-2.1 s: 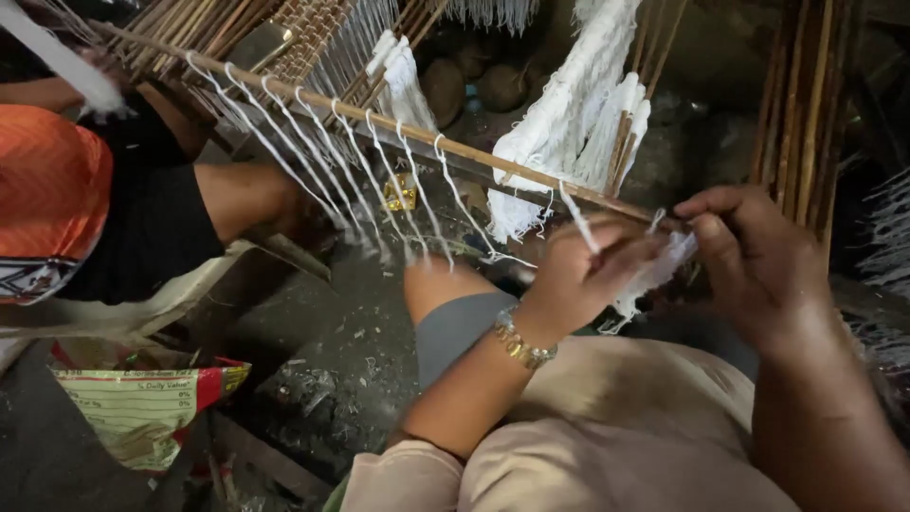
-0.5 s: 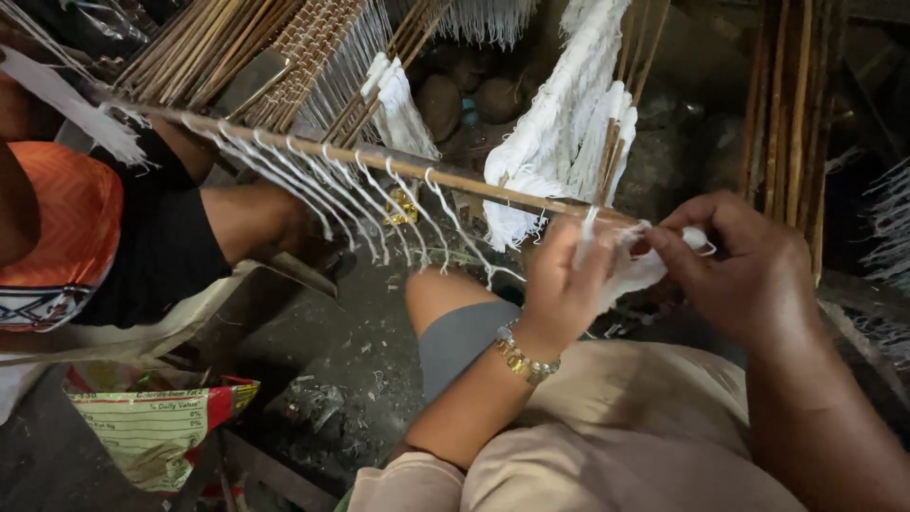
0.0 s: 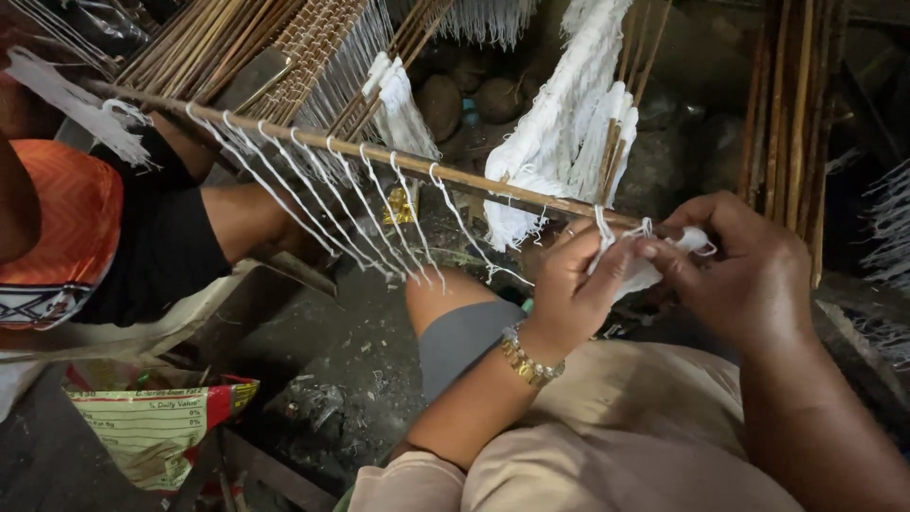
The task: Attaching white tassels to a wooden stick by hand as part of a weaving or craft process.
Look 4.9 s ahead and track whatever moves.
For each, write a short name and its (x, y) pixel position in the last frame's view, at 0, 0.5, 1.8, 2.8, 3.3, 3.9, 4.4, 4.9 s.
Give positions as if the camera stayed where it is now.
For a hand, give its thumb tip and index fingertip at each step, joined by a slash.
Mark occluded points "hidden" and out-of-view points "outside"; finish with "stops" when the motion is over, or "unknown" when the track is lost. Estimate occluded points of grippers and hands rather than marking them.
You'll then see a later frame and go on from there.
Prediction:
wooden stick with white strings: (412, 164) (413, 147) (411, 164) (430, 176) (421, 150) (574, 41) (444, 134) (446, 151)
small bundle of white strings: (651, 263) (652, 265) (632, 269) (653, 272) (626, 270) (716, 205) (633, 253) (641, 255)
left hand: (625, 247)/(608, 280) (630, 249)/(646, 239) (611, 241)/(613, 229) (548, 224)/(549, 223) (484, 204)/(494, 199) (487, 242)/(507, 256) (578, 184)/(628, 174) (603, 215)/(612, 215)
right hand: (641, 241)/(672, 229) (677, 231)/(683, 224) (683, 228)/(660, 207) (677, 236)/(685, 227) (671, 221)/(676, 212) (742, 139)/(744, 141) (695, 200)/(691, 186) (693, 218)/(687, 203)

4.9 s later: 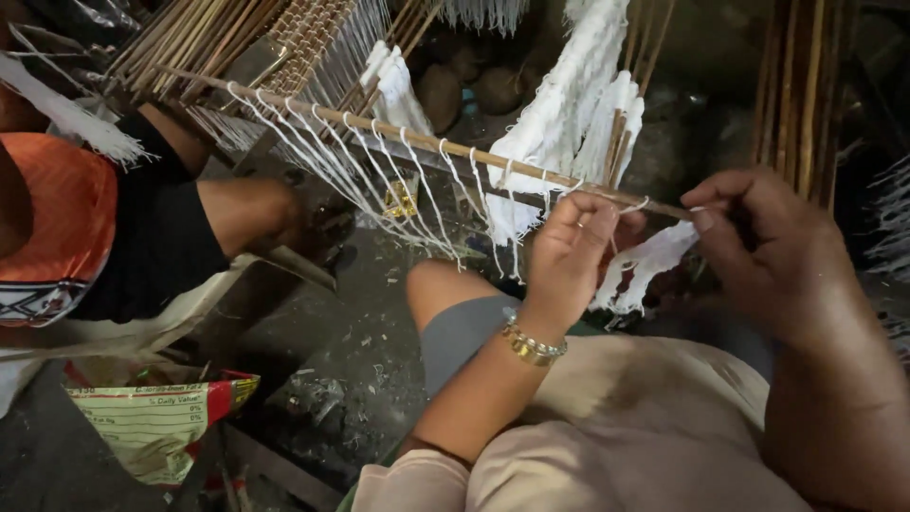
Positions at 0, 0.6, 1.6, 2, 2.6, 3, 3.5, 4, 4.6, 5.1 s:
wooden stick with white strings: (448, 146) (420, 142) (450, 178) (427, 157) (414, 177) (433, 128) outside outside outside outside
small bundle of white strings: (651, 256) (647, 260) (812, 190) stops
left hand: (610, 213)/(619, 212) (625, 225)/(637, 224) (539, 220)/(558, 214) (641, 241)/(652, 215) (617, 238)/(619, 229) (605, 227)/(623, 246) (578, 288)/(579, 303) (583, 297)/(581, 311) stops
right hand: (703, 215)/(696, 200) (675, 222)/(678, 203) (900, 143)/(900, 135) (657, 231)/(655, 212) (709, 224)/(682, 205) (739, 220)/(706, 198) unknown

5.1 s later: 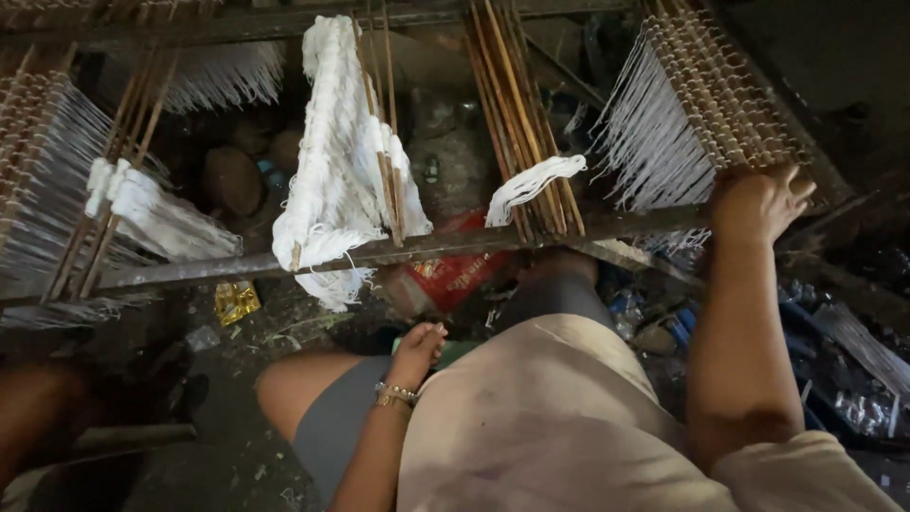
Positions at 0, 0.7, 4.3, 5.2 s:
wooden stick with white strings: (707, 92) (706, 111) hidden hidden
small bundle of white strings: (533, 181) (494, 221) (323, 329) (388, 316)
left hand: (441, 326)/(442, 340) (457, 299)/(439, 259) (374, 288)/(356, 259) (363, 287)/(388, 278)
right hand: (726, 172)/(745, 179) (507, 225)/(480, 209) (504, 256)/(493, 240) (449, 248)/(445, 231)

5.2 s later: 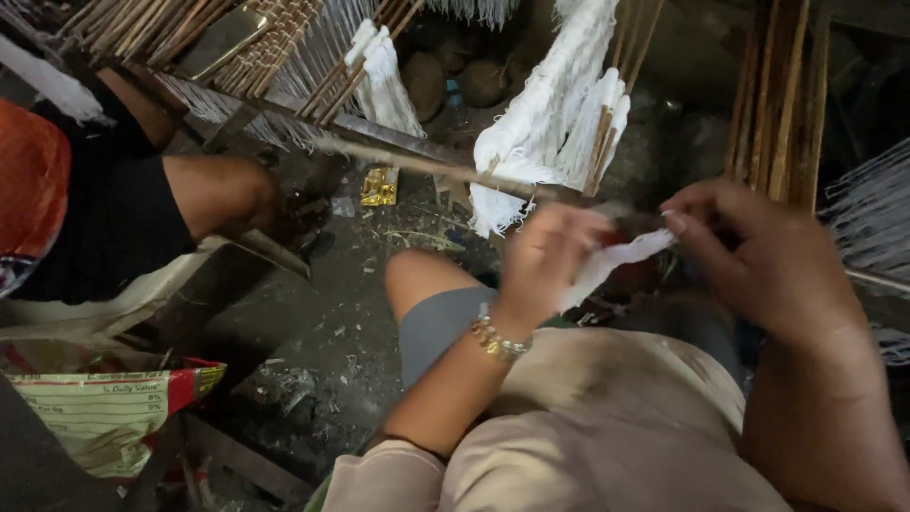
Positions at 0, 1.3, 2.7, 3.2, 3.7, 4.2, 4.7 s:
wooden stick with white strings: (512, 186) (527, 184) (579, 155) (553, 156) (520, 156) (476, 157) (479, 158)
small bundle of white strings: (619, 257) (630, 263) (689, 241) (672, 246) (651, 253) (624, 262) (637, 256)
left hand: (577, 223)/(596, 227) (604, 238)/(596, 244) (460, 170)/(465, 154) (504, 233)/(507, 244) (543, 174)/(552, 130) (553, 191)/(566, 186) (630, 237)/(633, 239)
right hand: (676, 227)/(676, 209) (680, 234)/(669, 214) (733, 201)/(732, 199) unknown

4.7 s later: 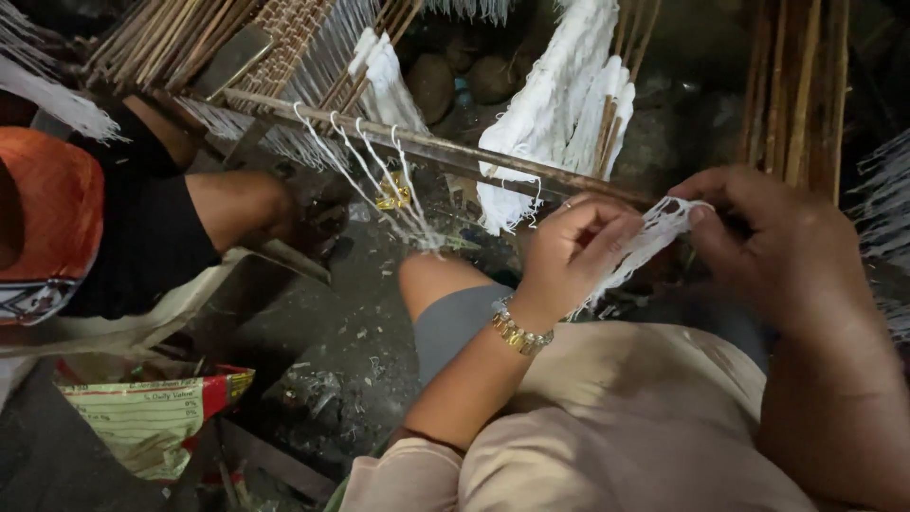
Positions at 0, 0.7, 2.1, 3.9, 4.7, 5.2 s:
wooden stick with white strings: (476, 155) (472, 144) (461, 158) (493, 145) (450, 147) (416, 150)
small bundle of white strings: (643, 245) (639, 257) (654, 254) (634, 257) (627, 254) (622, 252)
left hand: (633, 226)/(637, 227) (584, 209)/(595, 206) (591, 222)/(592, 215) (436, 173)/(453, 164) (486, 222)/(503, 232) (577, 190)/(608, 171)

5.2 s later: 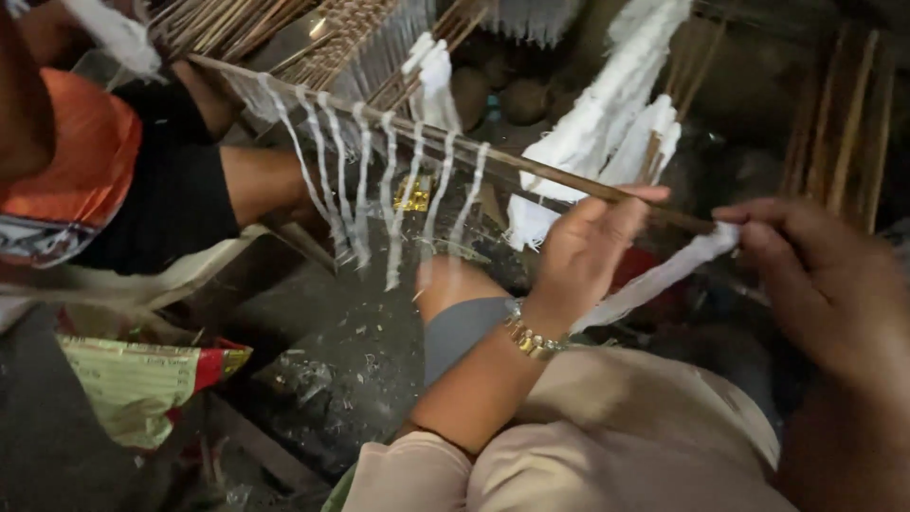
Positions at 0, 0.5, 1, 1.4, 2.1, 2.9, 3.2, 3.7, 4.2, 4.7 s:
wooden stick with white strings: (476, 148) (465, 136) (473, 141) (467, 142) (491, 149) (467, 118) (480, 119) (580, 65) (515, 117) (497, 134)
small bundle of white strings: (661, 277) (687, 259) (666, 281) (678, 282) (695, 282) (689, 284) (675, 277) (745, 238) (729, 232) (682, 263)
left hand: (634, 208)/(664, 195) (701, 288)/(676, 256) (632, 227)/(653, 230) (642, 232)/(655, 239) (619, 235)/(630, 220) (597, 198)/(617, 217) (553, 184)/(570, 199) (514, 226)/(534, 254) (715, 245)/(711, 220) (681, 237)/(685, 250)
right hand: (756, 228)/(724, 214) (724, 241)/(710, 223) (729, 244)/(712, 226) (718, 244)/(723, 223) (737, 253)/(729, 227) (730, 237)/(731, 224) (719, 233)/(717, 220) (802, 157)/(800, 158) (771, 210)/(750, 201) (727, 235)/(722, 219)

